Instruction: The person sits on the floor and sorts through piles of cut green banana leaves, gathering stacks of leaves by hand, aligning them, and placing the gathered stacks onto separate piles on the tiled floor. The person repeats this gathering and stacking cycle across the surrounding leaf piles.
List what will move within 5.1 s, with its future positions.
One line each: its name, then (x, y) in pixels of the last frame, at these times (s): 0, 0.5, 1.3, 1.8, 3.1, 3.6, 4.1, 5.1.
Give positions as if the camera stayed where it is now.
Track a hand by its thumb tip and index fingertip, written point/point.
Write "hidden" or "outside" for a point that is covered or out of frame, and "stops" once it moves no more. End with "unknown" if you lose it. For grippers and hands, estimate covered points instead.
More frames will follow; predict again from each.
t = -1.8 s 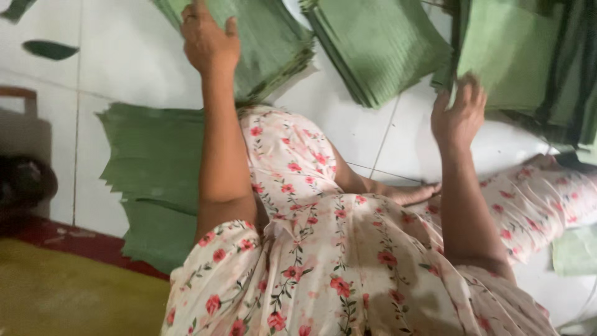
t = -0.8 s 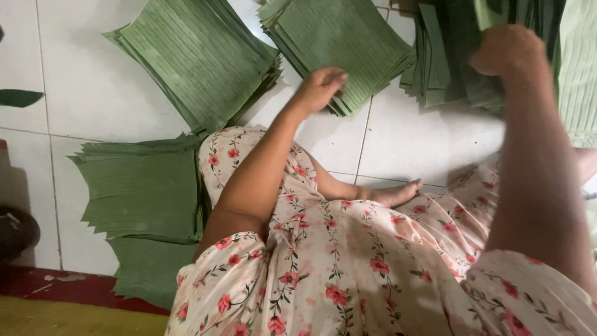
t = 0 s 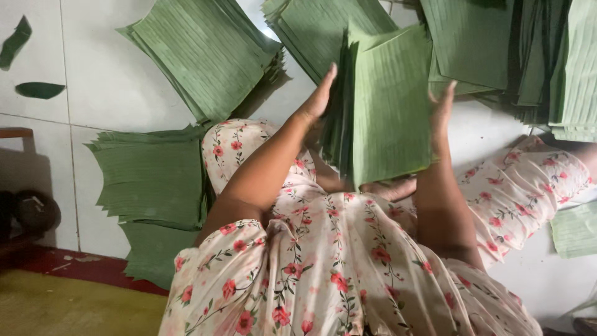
thick stack of banana leaves: (382, 105) (396, 77) (315, 97) (304, 107) (324, 111) (320, 116) (326, 102) (314, 111)
few cut banana leaves: hidden hidden hidden hidden (330, 141) (395, 17) (316, 54) (316, 54)
left hand: (338, 72)/(362, 82) (339, 93)/(340, 72) (291, 94)/(283, 70) (297, 102)/(289, 73) (303, 102)/(297, 82) (288, 111)/(290, 98) (287, 105)/(285, 83) (296, 101)/(288, 76)
right hand: (446, 79)/(417, 78) (406, 100)/(415, 88) (345, 120)/(353, 79) (323, 111)/(321, 90) (413, 49)/(414, 49) (482, 5)/(469, 5) (394, 120)/(419, 79) (346, 96)/(345, 64)

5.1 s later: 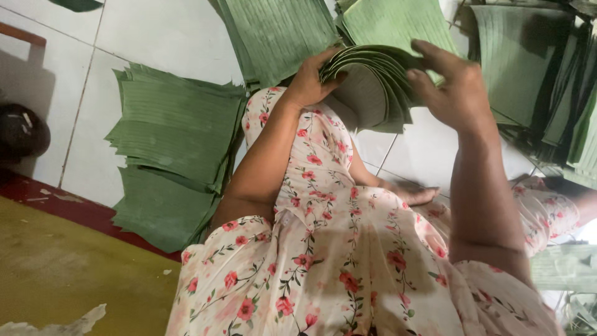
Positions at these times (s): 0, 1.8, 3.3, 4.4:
thick stack of banana leaves: (375, 84) (366, 100) (412, 63) (392, 83)
few cut banana leaves: hidden (508, 18) hidden (444, 10)
left hand: (344, 76)/(345, 50) (332, 87)/(340, 71) (361, 59)/(360, 49) (360, 78)/(366, 53)
right hand: (413, 76)/(419, 47) (594, 11)/outside (446, 57)/(464, 45) (401, 97)/(409, 84)

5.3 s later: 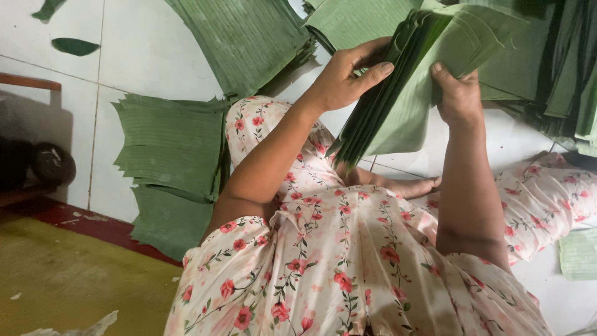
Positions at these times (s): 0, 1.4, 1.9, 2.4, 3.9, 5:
thick stack of banana leaves: (420, 79) (373, 63) (382, 67) (368, 44) (244, 36) (243, 53)
pair of banana leaf sheets: hidden hidden hidden (402, 83) (370, 87) (402, 85)
left hand: (388, 67)/(395, 40) (351, 56)/(357, 38) (348, 58)/(339, 23) (357, 68)/(359, 48) (248, 30)/(245, 36) (351, 67)/(356, 61)
right hand: (435, 68)/(440, 49) (405, 65)/(405, 47) (410, 66)/(410, 56) (415, 62)/(413, 53) (402, 75)/(407, 66) (446, 80)/(449, 68)

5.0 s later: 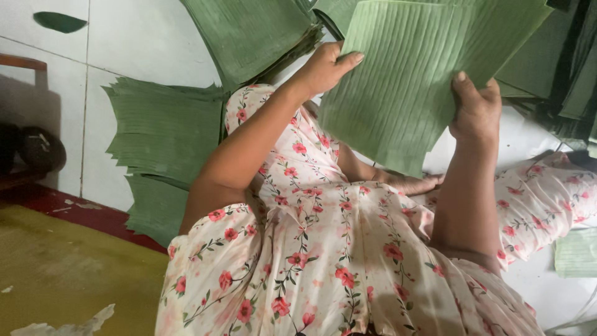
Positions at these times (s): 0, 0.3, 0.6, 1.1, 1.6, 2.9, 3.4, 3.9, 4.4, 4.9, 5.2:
pair of banana leaf sheets: (410, 79) (463, 79) (420, 91) (393, 83) (222, 97) (153, 139) stops
thin stack of banana leaves: hidden hidden hidden hidden hidden (510, 58) (516, 53) (392, 56) (403, 89) (391, 60) (400, 61)
left hand: (359, 59)/(364, 53) (302, 35)/(310, 37) (333, 45)/(348, 46) (349, 70)/(362, 62) (131, 121)/(115, 114) (376, 54)/(374, 25) (368, 66)/(370, 40) (382, 26)/(409, 43) (366, 38)/(385, 59) (366, 23)/(364, 24) (361, 13)/(364, 19)
right hand: (458, 78)/(462, 65) (507, 79)/(520, 69) (480, 83)/(492, 73) (427, 78)/(430, 66) (430, 94)/(422, 80) (441, 85)/(494, 49) (481, 72)/(498, 56) (456, 106)/(440, 97) (463, 91)/(451, 85) (420, 87)/(437, 82) (457, 78)/(458, 81)

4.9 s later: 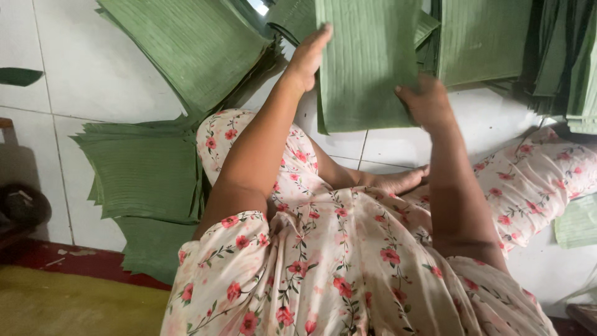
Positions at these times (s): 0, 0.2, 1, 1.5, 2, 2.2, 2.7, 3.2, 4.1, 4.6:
thin stack of banana leaves: (367, 61) (376, 60) (364, 60) (254, 115) (164, 160) (155, 169) (140, 176) stops
thick stack of banana leaves: (485, 39) (485, 39) (485, 39) (485, 39) (485, 39) (485, 39) (485, 39) (485, 39) (391, 48) (436, 98)
right hand: (402, 83)/(418, 75) (438, 68)/(440, 71) (407, 76)/(407, 74) (447, 64)/(462, 44) unknown

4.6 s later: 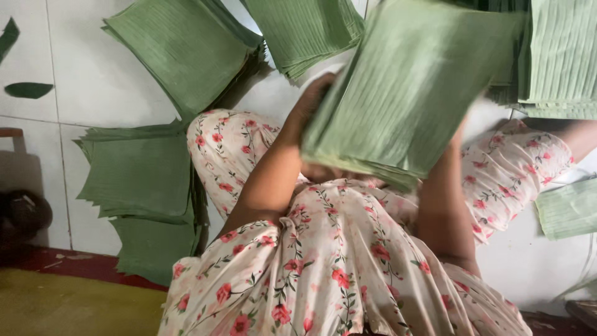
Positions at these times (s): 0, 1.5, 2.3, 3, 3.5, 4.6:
thick stack of banana leaves: (406, 93) (302, 79) (280, 75) (277, 68) (278, 66) (292, 53)
left hand: (335, 68)/(362, 75) (270, 85)/(264, 63) (269, 84)/(257, 51) (270, 85)/(258, 50) (270, 87)/(258, 52) (259, 66)/(255, 57)
right hand: (478, 80)/(462, 65) (326, 96)/(329, 79) (306, 54)/(298, 18) (292, 97)/(291, 79) (284, 93)/(279, 78) unknown

